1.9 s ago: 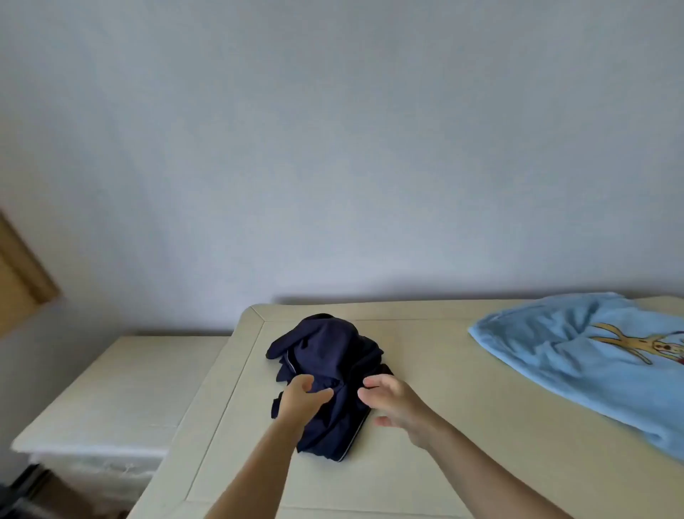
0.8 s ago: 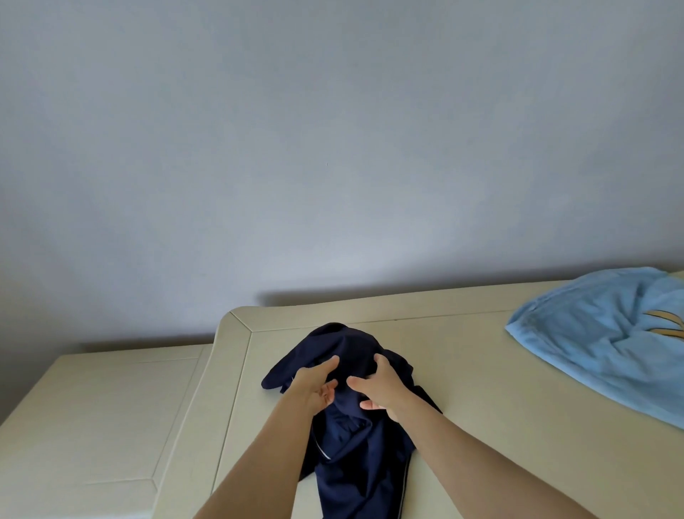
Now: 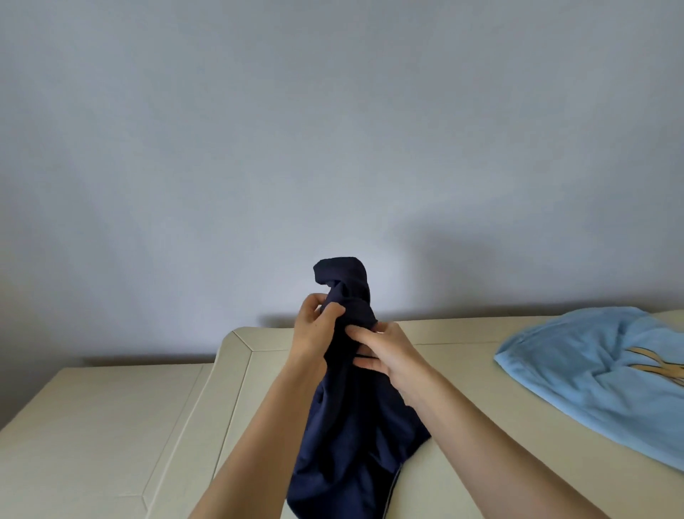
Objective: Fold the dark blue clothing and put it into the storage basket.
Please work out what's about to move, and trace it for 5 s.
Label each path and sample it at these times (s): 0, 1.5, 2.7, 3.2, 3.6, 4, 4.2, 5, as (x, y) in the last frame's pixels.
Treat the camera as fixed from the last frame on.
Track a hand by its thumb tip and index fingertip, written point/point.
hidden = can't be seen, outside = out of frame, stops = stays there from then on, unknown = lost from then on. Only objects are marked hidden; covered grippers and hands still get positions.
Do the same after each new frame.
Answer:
navy shirt with white piping: (351, 407) outside outside outside outside hidden hidden hidden
right hand: (344, 325)/(350, 325) (583, 330)/(596, 248) unknown

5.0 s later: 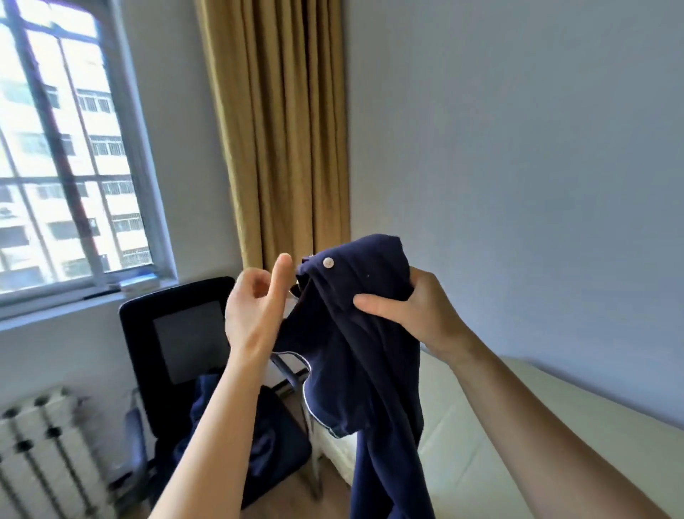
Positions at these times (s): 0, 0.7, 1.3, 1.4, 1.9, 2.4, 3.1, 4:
navy shirt with white piping: (363, 353) (128, 332) outside outside outside outside outside outside
left hand: (283, 251)/(285, 282) (117, 276)/(86, 263) outside outside outside outside outside outside
right hand: (356, 301)/(362, 280) (104, 289)/(136, 268) (77, 269)/(4, 321) (66, 271)/outside outside outside outside outside

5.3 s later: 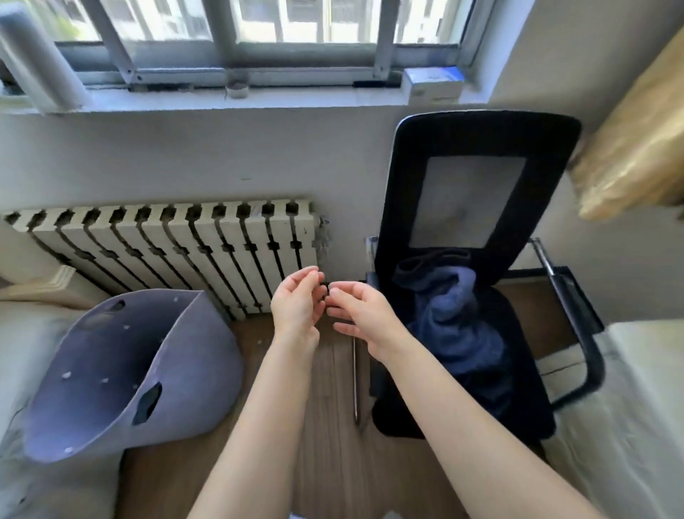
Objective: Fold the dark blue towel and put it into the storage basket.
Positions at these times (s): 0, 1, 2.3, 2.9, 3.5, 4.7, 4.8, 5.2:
dark blue knit sweater: (457, 326) (457, 326) (551, 347) outside outside outside outside hidden
left hand: (315, 276)/(317, 268) (424, 299)/(421, 297) (479, 302)/(468, 312) outside unknown
right hand: (332, 291)/(326, 286) (450, 290)/(453, 288) outside outside outside unknown

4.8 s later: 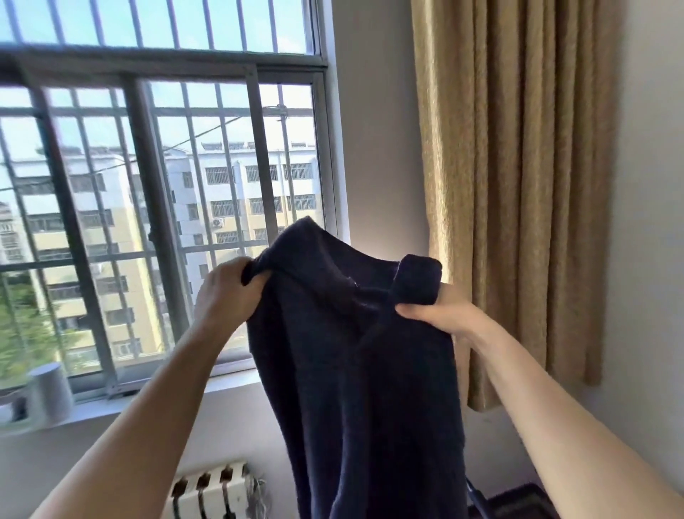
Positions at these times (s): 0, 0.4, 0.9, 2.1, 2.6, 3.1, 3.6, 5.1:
dark blue knit sweater: (369, 391) (372, 395) (374, 407) (401, 388) (395, 385) (353, 391) (351, 356) (369, 390)
left hand: (263, 267)/(261, 274) (310, 273)/(309, 283) (388, 305)/(367, 265) (343, 402)/(345, 416) (322, 306)/(329, 313) (341, 308)/(336, 291) (311, 265)/(326, 276) (359, 327)/(296, 293)
right hand: (393, 308)/(395, 294) (390, 278)/(392, 280) (354, 256)/(362, 252) (380, 248)/(388, 244) (404, 249)/(411, 267) (330, 270)/(332, 268) (350, 420)/(379, 334) (353, 289)/(361, 286)

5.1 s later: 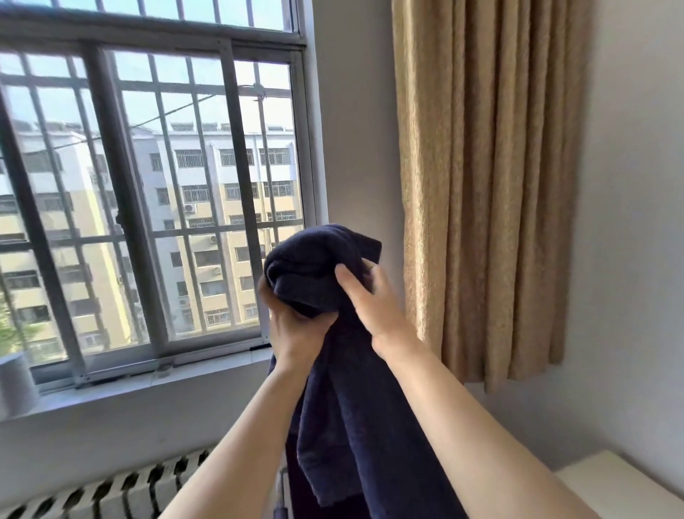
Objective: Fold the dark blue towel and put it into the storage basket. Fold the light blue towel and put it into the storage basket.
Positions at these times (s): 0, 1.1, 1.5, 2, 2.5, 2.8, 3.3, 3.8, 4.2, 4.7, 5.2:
dark blue knit sweater: (347, 364) (321, 301) (252, 320) (50, 408) outside outside outside outside outside outside hidden
left hand: (338, 306)/(275, 273) (310, 288)/(314, 321) (246, 322)/(265, 339) (55, 417)/(59, 411) outside outside outside outside outside outside outside
right hand: (332, 268)/(340, 266) (362, 291)/(347, 296) (300, 319)/(284, 319) (129, 342)/(169, 343) outside outside outside outside outside outside outside

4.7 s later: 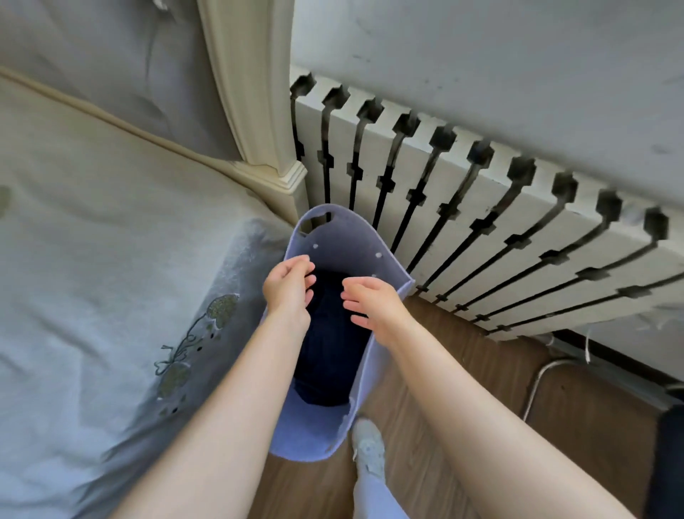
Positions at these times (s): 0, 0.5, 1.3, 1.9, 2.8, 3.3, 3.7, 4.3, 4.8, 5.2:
left hand: (307, 261)/(308, 256) (517, 403)/(534, 420) unknown
right hand: (351, 292)/(349, 296) (634, 518)/(611, 509) unknown

